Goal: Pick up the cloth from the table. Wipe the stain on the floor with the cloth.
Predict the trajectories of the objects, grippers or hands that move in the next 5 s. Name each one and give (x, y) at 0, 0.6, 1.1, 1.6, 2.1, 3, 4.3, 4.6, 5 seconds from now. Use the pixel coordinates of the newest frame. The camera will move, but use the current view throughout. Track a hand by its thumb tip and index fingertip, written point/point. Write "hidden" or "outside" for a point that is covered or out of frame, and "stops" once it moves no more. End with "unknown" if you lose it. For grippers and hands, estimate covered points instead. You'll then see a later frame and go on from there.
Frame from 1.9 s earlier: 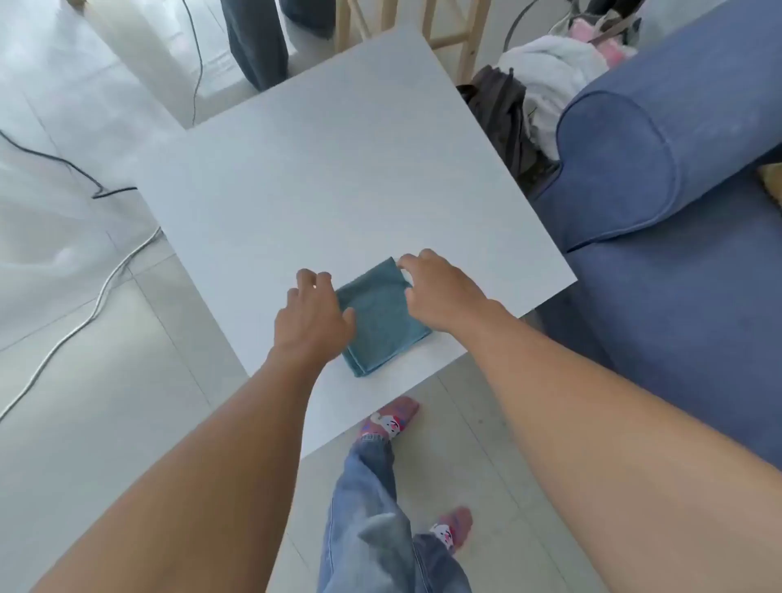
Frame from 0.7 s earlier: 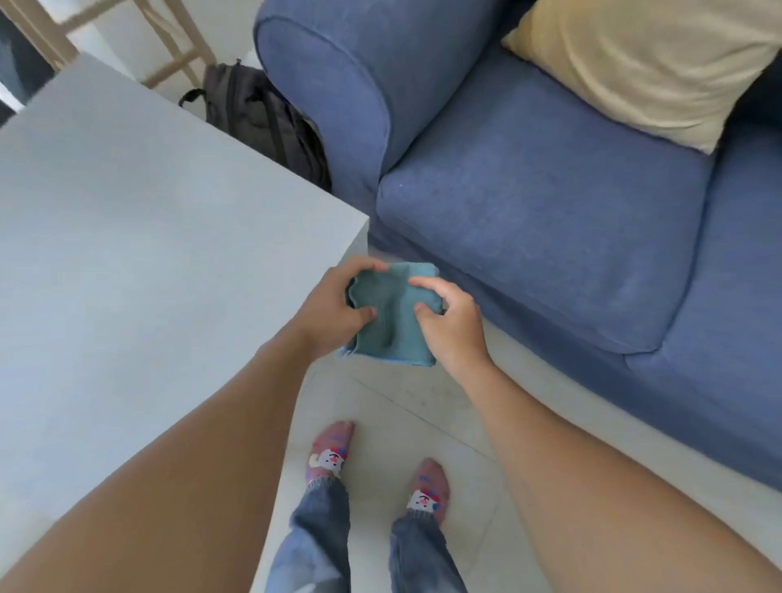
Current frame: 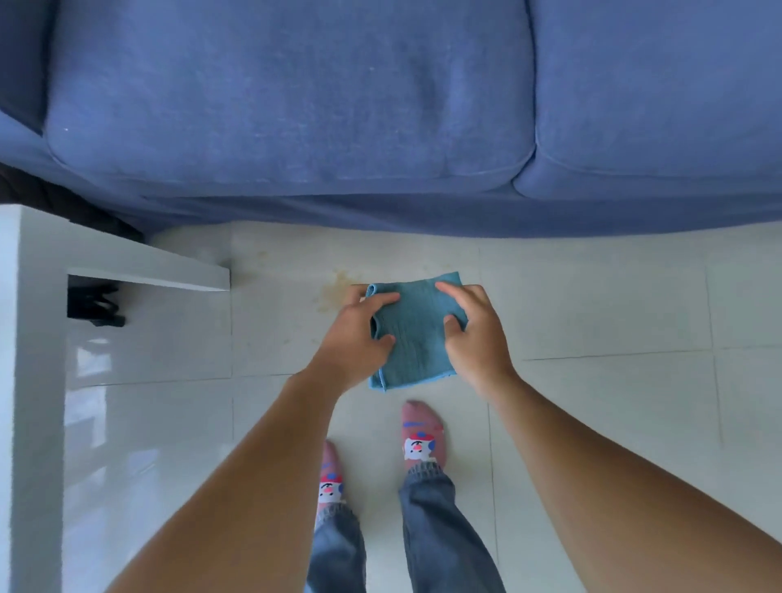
teal folded cloth: (418, 331) (451, 341) (457, 341) (458, 338) (460, 347) (444, 345) (455, 316) (466, 299) (439, 311)
left hand: (387, 334)/(396, 293) (428, 342)/(439, 315) (435, 338)/(443, 319) (415, 375)/(403, 346) (413, 403)/(414, 375) stops
right hand: (454, 316)/(439, 284) (472, 336)/(466, 315) (476, 340)/(474, 318) (447, 344)/(451, 320) (442, 354)/(454, 329) (426, 350)/(435, 325) (438, 326)/(444, 296) (447, 310)/(456, 280) (425, 328)/(424, 296)

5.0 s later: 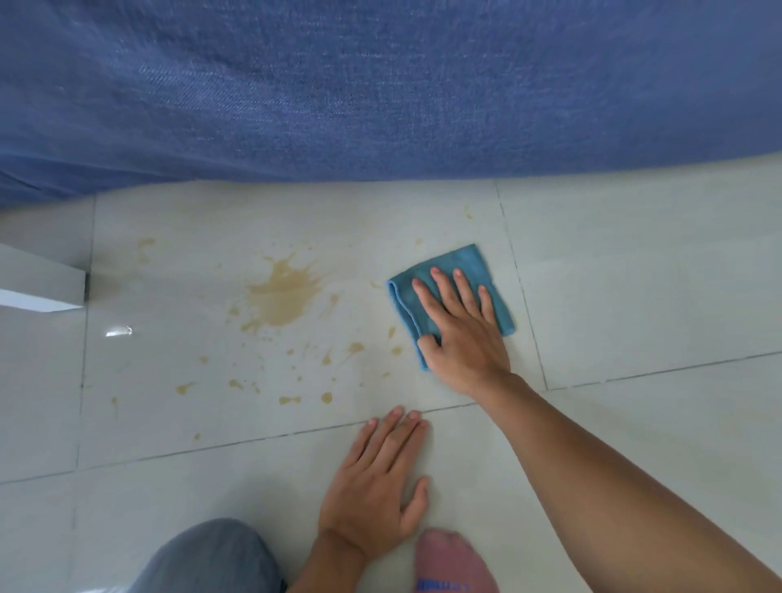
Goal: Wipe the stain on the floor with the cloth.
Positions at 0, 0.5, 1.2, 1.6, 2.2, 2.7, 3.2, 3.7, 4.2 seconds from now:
teal folded cloth: (450, 306) (487, 256) (462, 245) (441, 252) (434, 307) (423, 348) (404, 347) (396, 389) (359, 351)
left hand: (423, 483)/(420, 423) (424, 479)/(421, 419) (423, 481)/(421, 420) (425, 476)/(422, 418) (402, 482)/(364, 428) (343, 487)/(264, 453) (346, 486)/(262, 452) (320, 490)/(238, 461) (277, 478)/(172, 467)
right hand: (429, 338)/(420, 283) (457, 277)/(465, 230) (434, 264)/(443, 214) (412, 274)/(413, 221) (405, 330)/(402, 277) (397, 376)/(394, 319) (367, 373)/(375, 318) (375, 426)/(364, 368) (331, 381)/(324, 323)

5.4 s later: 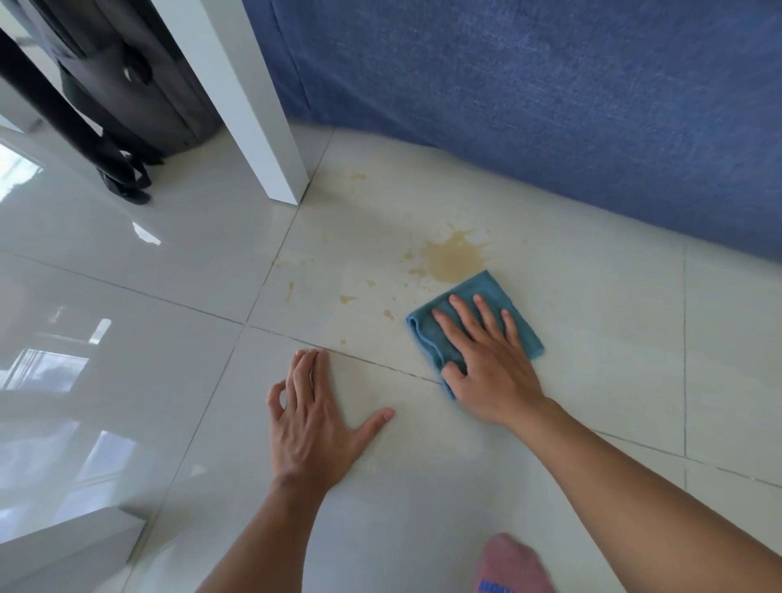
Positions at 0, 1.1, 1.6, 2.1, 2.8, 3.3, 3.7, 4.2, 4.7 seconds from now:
teal folded cloth: (474, 334) (389, 327) (369, 315) (349, 280) (331, 263) (311, 266) (332, 255) (341, 287) (394, 313)
left hand: (389, 409)/(318, 359) (360, 387)/(273, 334) (359, 383)/(273, 332) (344, 367)/(259, 325) (316, 361)/(236, 305) (317, 360)/(234, 304) (317, 361)/(233, 305) (317, 361)/(235, 306) (346, 355)/(272, 303)
right hand: (449, 359)/(440, 307) (390, 357)/(347, 325) (345, 346)/(327, 305) (316, 302)/(311, 260) (300, 284)/(289, 244) (280, 288)/(265, 250) (303, 276)/(289, 236) (316, 308)/(295, 270) (369, 332)/(350, 290)

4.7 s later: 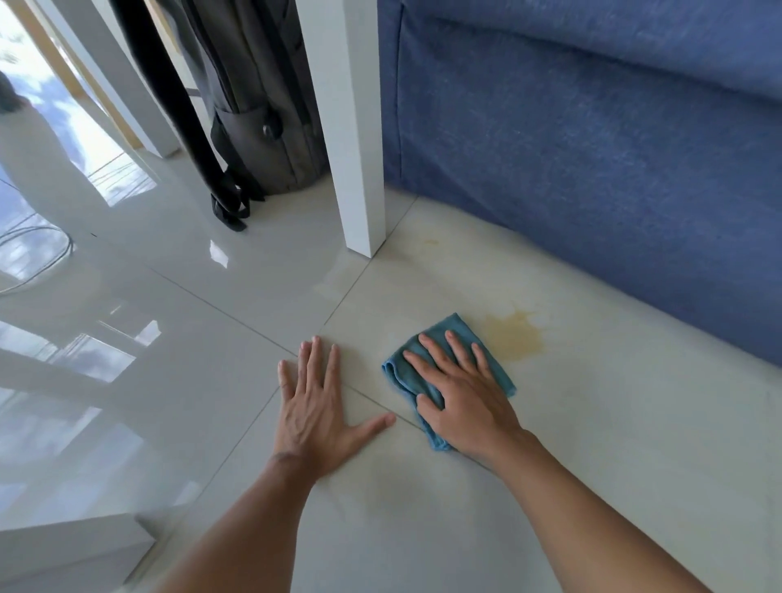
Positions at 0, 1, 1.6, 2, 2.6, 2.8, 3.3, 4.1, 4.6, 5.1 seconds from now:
teal folded cloth: (448, 380) (448, 262) (449, 281) (488, 282) (562, 335) (576, 363) (626, 385) (534, 356) (439, 311) (445, 334)
left hand: (395, 412)/(332, 343) (417, 357)/(371, 281) (416, 355)/(370, 284) (418, 355)/(372, 284) (431, 383)/(397, 312) (452, 408)/(423, 324) (434, 424)/(406, 338) (402, 426)/(361, 338) (383, 403)/(331, 329) (385, 410)/(337, 332)
right hand: (420, 394)/(407, 347) (418, 268)/(421, 231) (417, 287)/(420, 250) (453, 277)/(475, 245) (534, 328)/(553, 293) (559, 360)/(567, 317) (616, 377)/(625, 341) (522, 358)/(517, 315) (407, 317)/(413, 279) (418, 343)/(423, 299)

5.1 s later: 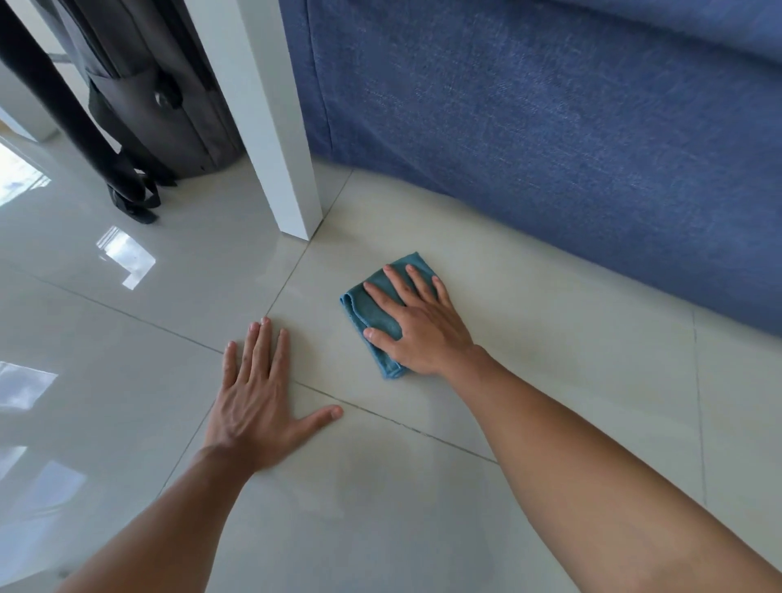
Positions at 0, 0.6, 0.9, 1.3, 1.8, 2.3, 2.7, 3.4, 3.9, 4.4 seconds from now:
teal folded cloth: (397, 314) (535, 354) (558, 399) (529, 353) (608, 422) (591, 410) (564, 318) (396, 315) (326, 301) (340, 351)
left hand: (340, 403)/(279, 327) (426, 403)/(382, 316) (434, 406)/(397, 325) (433, 401)/(396, 331) (432, 403)/(394, 331) (434, 405)/(397, 332) (433, 400)/(398, 332) (339, 410)/(293, 340) (290, 440)/(208, 353) (309, 433)/(236, 348)
right hand: (369, 327)/(370, 279) (504, 350)/(520, 309) (519, 390)/(541, 348) (495, 348)/(517, 308) (570, 401)/(613, 375) (553, 393)/(591, 361) (527, 304)/(560, 279) (367, 331)/(370, 280) (292, 327)/(288, 273) (314, 380)/(302, 324)

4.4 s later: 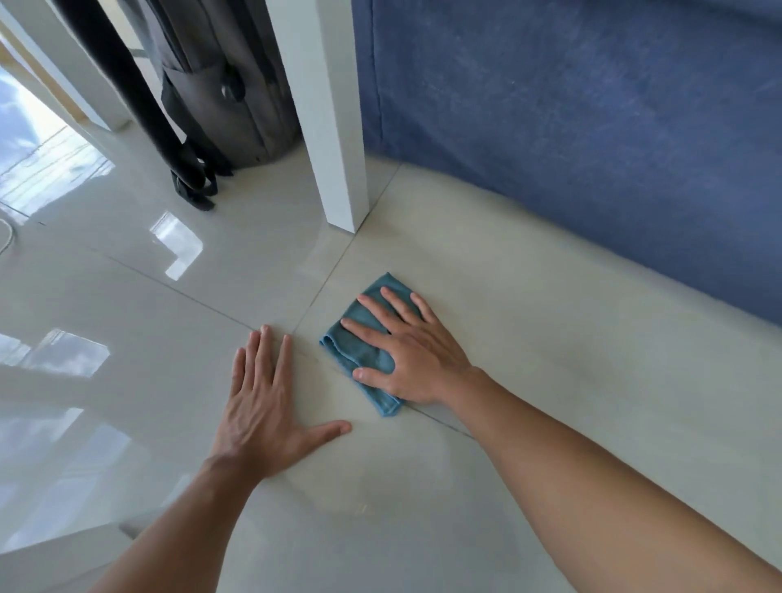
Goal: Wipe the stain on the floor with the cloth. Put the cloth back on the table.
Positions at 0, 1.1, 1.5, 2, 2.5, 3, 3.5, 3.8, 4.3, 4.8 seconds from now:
teal folded cloth: (382, 344) (564, 387) (565, 400) (570, 395) (653, 315) (693, 138) hidden hidden hidden hidden
left hand: (351, 421)/(284, 333) (545, 353)/(552, 317) (576, 350)/(616, 318) (587, 334)/(588, 332) (619, 274)/(630, 275) (635, 79)/(650, 77) unknown
right hand: (356, 370)/(347, 315) (620, 393)/(612, 383) (613, 418)/(618, 405) (624, 398)/(623, 396) (704, 334)/(711, 329) (777, 134)/outside unknown

